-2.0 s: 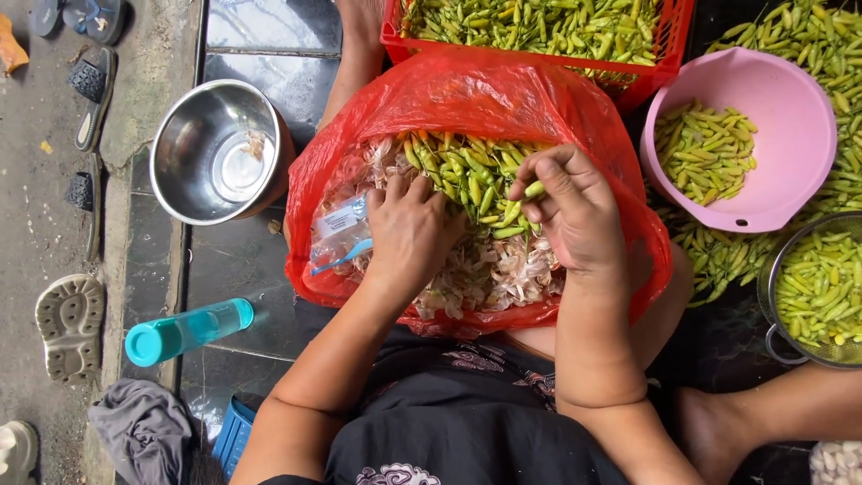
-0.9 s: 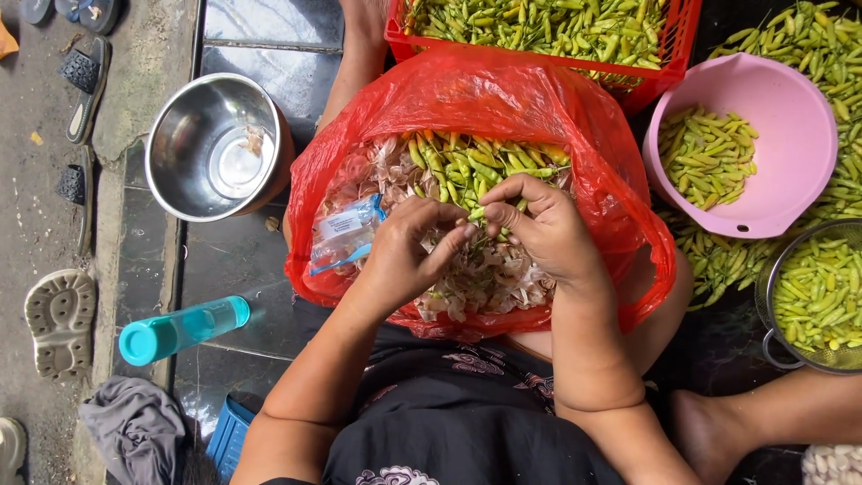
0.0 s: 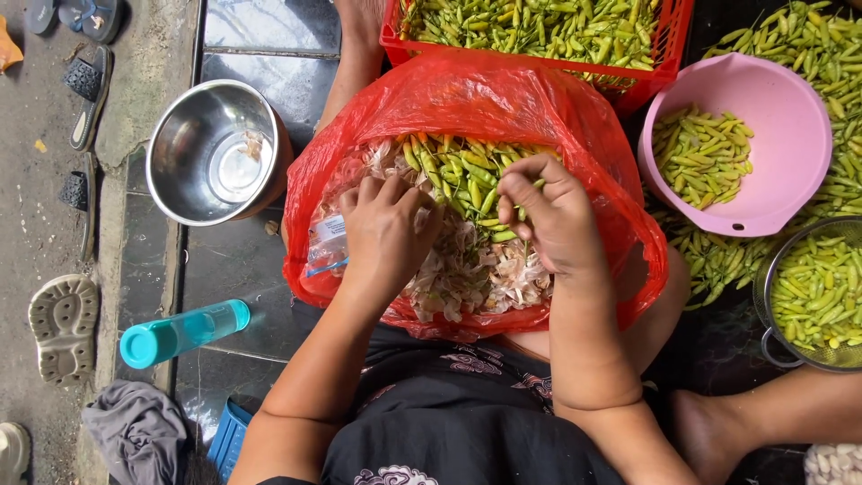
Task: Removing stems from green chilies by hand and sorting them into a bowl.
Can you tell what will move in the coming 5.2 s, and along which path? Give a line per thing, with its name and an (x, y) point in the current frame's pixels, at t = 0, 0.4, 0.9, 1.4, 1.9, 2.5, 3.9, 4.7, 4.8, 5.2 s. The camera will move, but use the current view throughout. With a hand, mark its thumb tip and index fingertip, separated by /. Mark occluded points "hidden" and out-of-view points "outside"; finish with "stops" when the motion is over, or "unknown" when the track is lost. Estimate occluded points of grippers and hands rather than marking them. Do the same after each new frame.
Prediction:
handful of green chilies: (528, 197) (477, 210) (489, 218) (543, 205) (568, 195) (535, 216) (523, 217) (526, 215) (528, 215) (571, 204)
left hand: (436, 211)/(425, 206) (444, 218)/(434, 219) (464, 230)/(462, 237) (482, 254)/(485, 253) (514, 242)/(504, 233) (504, 237)/(503, 229) (487, 231)/(488, 230) (489, 248)/(492, 247) (492, 245)/(492, 250) (502, 266)/(504, 257)
right hand: (513, 178)/(510, 174) (460, 206)/(451, 197) (470, 231)/(461, 206) (537, 179)/(515, 175) (560, 177)/(557, 169) (505, 236)/(501, 200) (508, 222)/(521, 212) (520, 213)/(529, 202) (524, 213)/(531, 203) (579, 181)/(569, 178)

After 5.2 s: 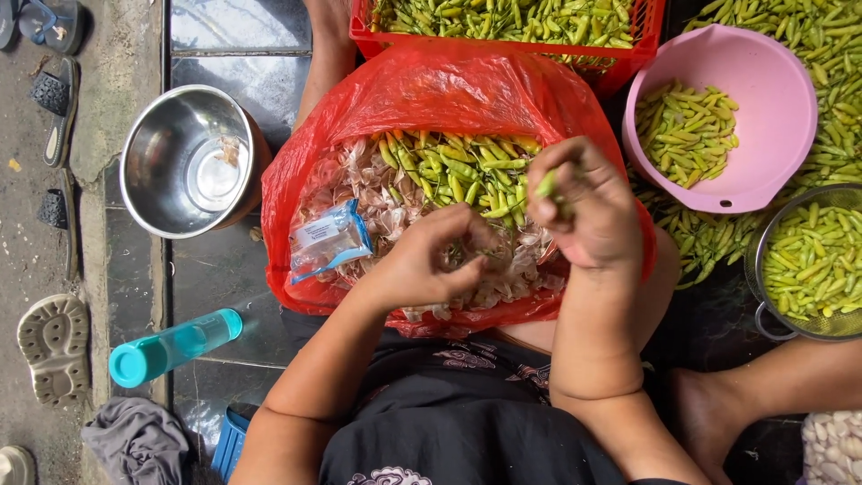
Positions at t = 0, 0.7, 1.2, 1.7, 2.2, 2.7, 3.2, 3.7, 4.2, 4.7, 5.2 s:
handful of green chilies: (554, 194) (562, 186) (514, 202) (585, 186) (583, 191) (530, 200) (542, 199) (578, 189) (576, 180) (539, 185) (575, 190)
left hand: (487, 261)/(488, 252) (496, 211)/(485, 199) (461, 186)/(465, 192) (506, 247)/(484, 246) (514, 181)/(511, 179) (488, 215)/(484, 213) (493, 251)/(481, 250) (502, 211)/(504, 210) (521, 192)/(519, 181) (498, 181)/(491, 173) (502, 228)/(494, 221)
right hand: (560, 170)/(551, 167) (533, 176)/(534, 174) (484, 207)/(490, 193) (590, 163)/(590, 154) (587, 155)/(586, 151) (503, 188)/(505, 186) (541, 175)/(526, 184) (593, 147)/(579, 160) (565, 152)/(565, 151) (511, 183)/(519, 173) (592, 149)/(573, 164)

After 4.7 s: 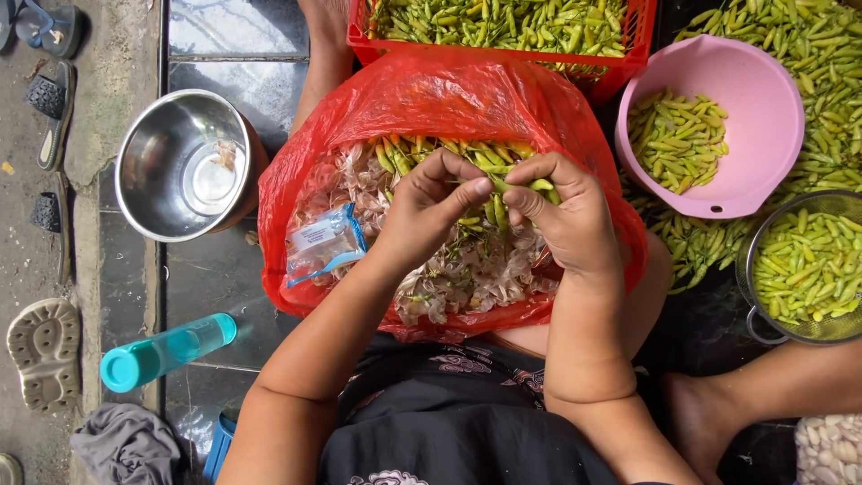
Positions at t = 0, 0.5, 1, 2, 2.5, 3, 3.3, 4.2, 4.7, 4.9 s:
handful of green chilies: (529, 190) (565, 194) (544, 191) (528, 200) (529, 199) (495, 204) (487, 214) (553, 204) (528, 201) (495, 203)
left hand: (489, 186)/(483, 179) (494, 233)/(487, 225) (482, 229)/(472, 228) (468, 287)/(459, 272) (484, 235)/(492, 230) (444, 197)/(439, 203) (445, 201)/(444, 213) (461, 230)/(467, 228) (455, 220)/(456, 218) (446, 212)/(443, 205)
right hand: (502, 188)/(510, 178) (581, 155)/(563, 169) (527, 169)/(528, 162) (531, 155)/(514, 175) (532, 160)/(518, 162) (460, 219)/(466, 196) (453, 227)/(453, 210) (542, 196)/(535, 182) (528, 160)/(512, 181) (480, 193)/(471, 188)

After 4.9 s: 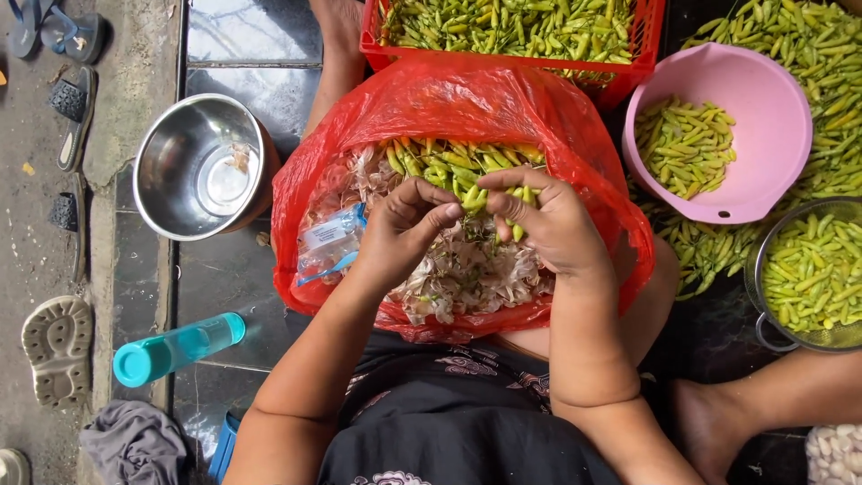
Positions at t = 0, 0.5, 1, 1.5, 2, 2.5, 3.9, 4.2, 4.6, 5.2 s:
handful of green chilies: (506, 203) (525, 213) (553, 205) (507, 210) (513, 213) (552, 208) (567, 221) (569, 220) (540, 224) (754, 146)
left hand: (458, 211)/(456, 205) (477, 217)/(479, 215) (506, 237)/(498, 224) (477, 209)/(472, 197) (454, 199)/(458, 205) (484, 247)/(486, 247) (461, 231)/(470, 232) (471, 237)/(469, 234) (502, 238)/(496, 229) (477, 278)/(477, 260)
right hand: (492, 193)/(483, 188) (516, 196)/(506, 197) (567, 158)/(549, 180) (476, 213)/(477, 197) (482, 223)/(483, 209) (524, 200)/(518, 178) (534, 213)/(534, 194) (536, 214)/(535, 195) (511, 233)/(512, 209) (737, 118)/(735, 124)

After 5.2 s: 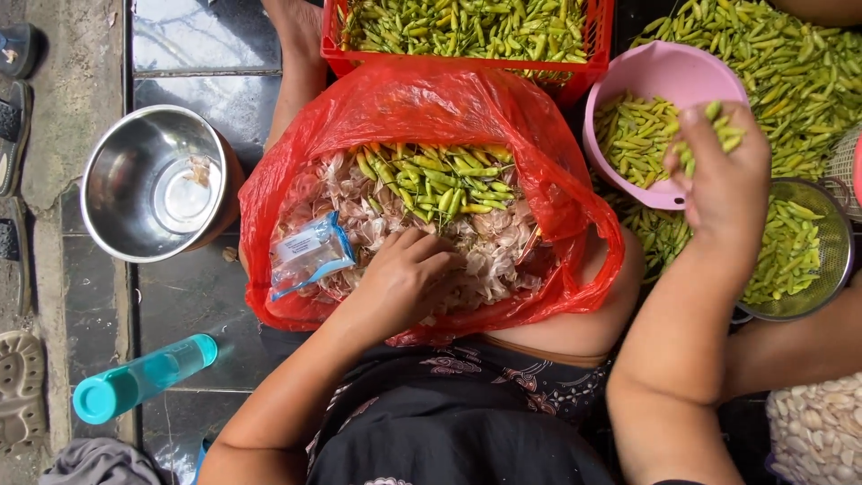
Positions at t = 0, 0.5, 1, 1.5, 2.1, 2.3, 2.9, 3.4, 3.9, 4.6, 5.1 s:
handful of green and yellow chilies: hidden hidden hidden (455, 199) (447, 197) (448, 197) (447, 223) (459, 232) (444, 237) (475, 211) (539, 170)
left hand: (459, 279)/(458, 260) (435, 228)/(423, 229) (448, 227)/(434, 218) (448, 226)/(434, 205) (438, 223)/(426, 211) (443, 218)/(428, 212) (430, 233)/(429, 239) (432, 243)/(437, 244) (428, 242)/(432, 244) (429, 224)/(438, 230) (449, 214)/(448, 208)
right hand: (692, 109)/(690, 115) (721, 99)/(733, 67) (493, 182)/(491, 150) (458, 206)/(456, 185) (456, 205)/(447, 186) (452, 204)/(447, 185) (448, 212)/(439, 213) (461, 183)/(450, 204) (446, 216)/(435, 221) (464, 225)/(457, 215) (553, 143)/(536, 141)

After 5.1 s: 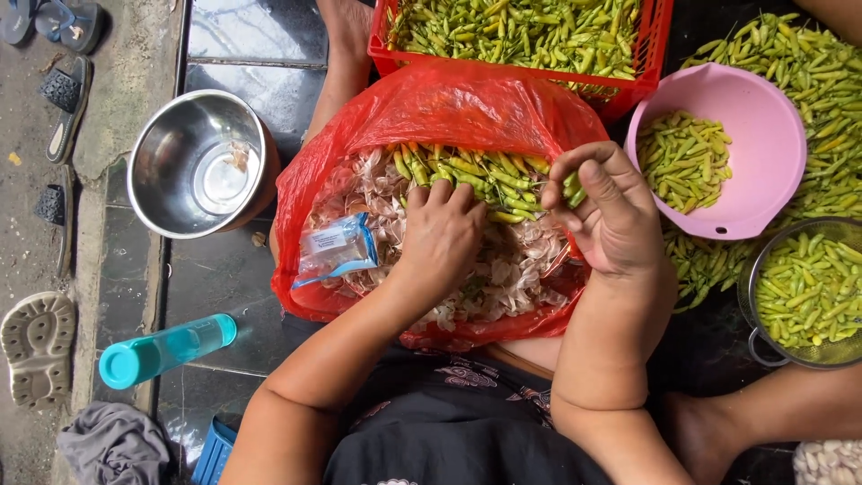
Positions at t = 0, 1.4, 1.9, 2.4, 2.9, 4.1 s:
handful of green and yellow chilies: (574, 189) (494, 214) (487, 215) (486, 219) (487, 208) (462, 232)
left hand: (477, 223)/(476, 217) (479, 234)/(474, 233) (472, 228)/(471, 230) (469, 238)/(468, 242) (464, 224)/(464, 222) (435, 202)/(433, 201)
right hand: (591, 164)/(573, 160) (498, 199)/(489, 196) (493, 198)/(481, 195) (497, 194)/(480, 197) (496, 187)/(481, 190) (449, 244)/(453, 230)

